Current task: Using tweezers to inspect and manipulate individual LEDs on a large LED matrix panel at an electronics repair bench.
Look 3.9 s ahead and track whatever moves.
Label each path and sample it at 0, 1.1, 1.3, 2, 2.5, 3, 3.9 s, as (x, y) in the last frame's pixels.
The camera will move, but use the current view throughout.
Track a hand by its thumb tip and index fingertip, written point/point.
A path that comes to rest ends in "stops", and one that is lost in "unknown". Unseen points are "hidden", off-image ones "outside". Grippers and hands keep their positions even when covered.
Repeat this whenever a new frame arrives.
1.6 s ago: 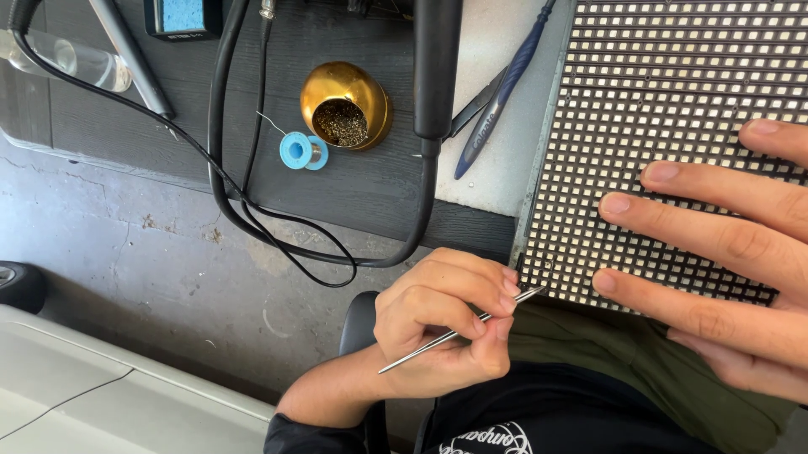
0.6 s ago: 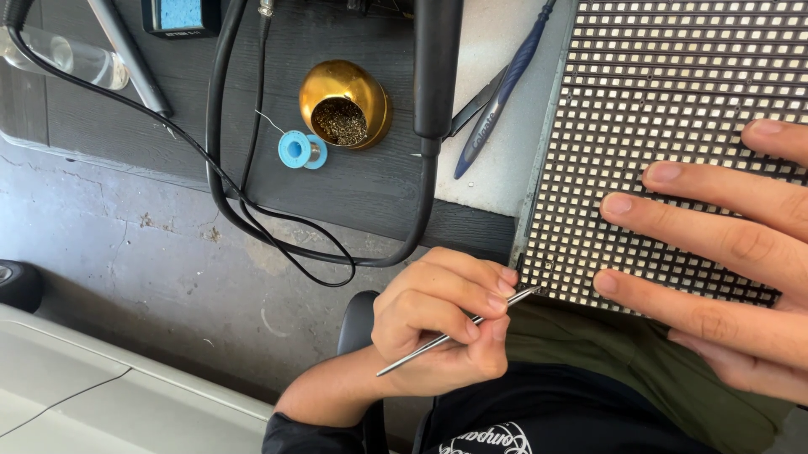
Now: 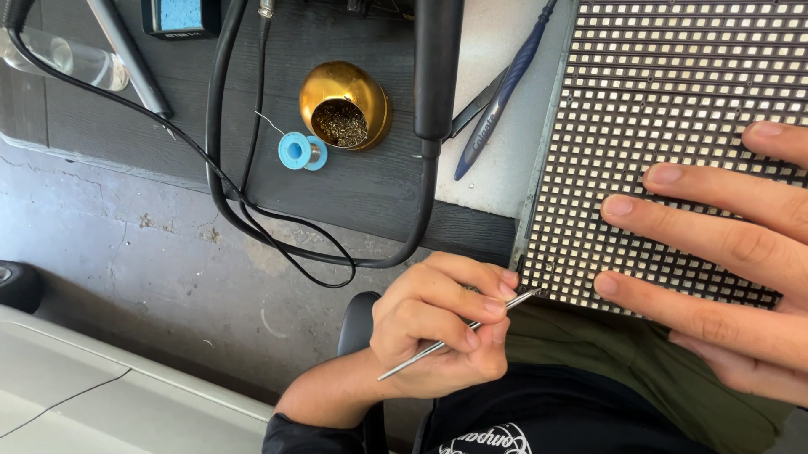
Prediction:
curved metal tweezers: (458, 335) (466, 341) (462, 342) (462, 340) (462, 341) (462, 339) (505, 361)
left hand: (505, 316)/(470, 339) (514, 316)/(479, 346) (510, 314)/(478, 346) (510, 316)/(478, 344) (511, 315)/(479, 345) (511, 315)/(477, 345) (533, 350)/(517, 364)

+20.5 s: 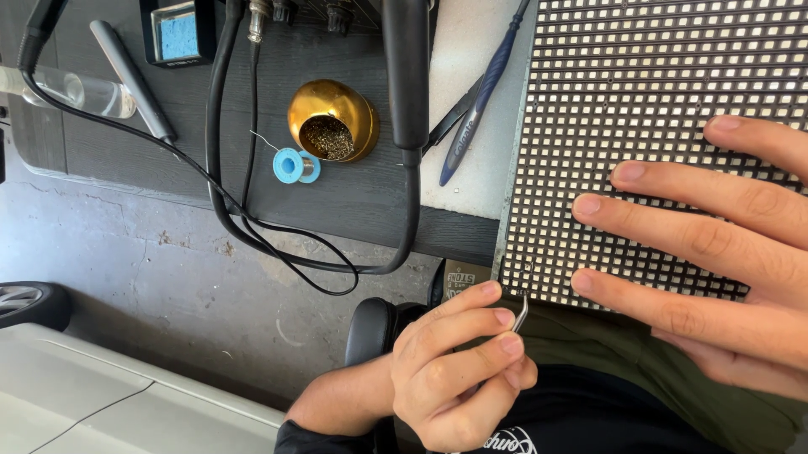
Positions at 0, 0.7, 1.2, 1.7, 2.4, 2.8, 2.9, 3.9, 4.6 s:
curved metal tweezers: (491, 370) (488, 364) (486, 365) (478, 364) (479, 365) (478, 361) (477, 360) (423, 364) (415, 387)
left hand: (529, 355)/(505, 368) (521, 348)/(503, 365) (512, 343)/(498, 370) (510, 341)/(493, 366) (516, 360)/(500, 367) (515, 358)/(500, 362) (513, 356)/(502, 359) (467, 330)/(431, 371) (466, 373)/(427, 388)

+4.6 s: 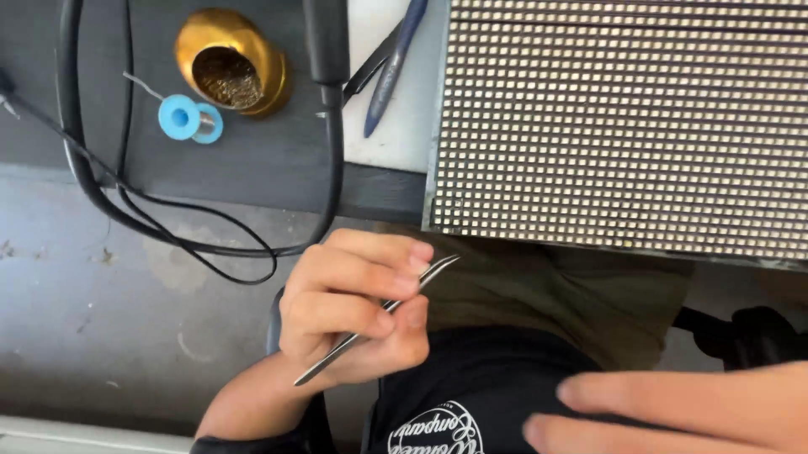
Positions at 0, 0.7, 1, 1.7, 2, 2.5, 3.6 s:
curved metal tweezers: (371, 320) (443, 345) (417, 291) (327, 260) (325, 283) (326, 268) (355, 277)
left hand: (425, 299)/(386, 317) (478, 351)/(435, 353) (449, 320)/(404, 312) (364, 248)/(342, 261) (373, 259)/(338, 277) (360, 262)/(355, 257) (403, 279)/(377, 264)
right hand: outside/(528, 414) (503, 292)/(515, 269) (571, 288)/(601, 280) (555, 374)/(505, 316) (548, 389)/(489, 297) (544, 371)/(496, 289) (546, 358)/(496, 276)

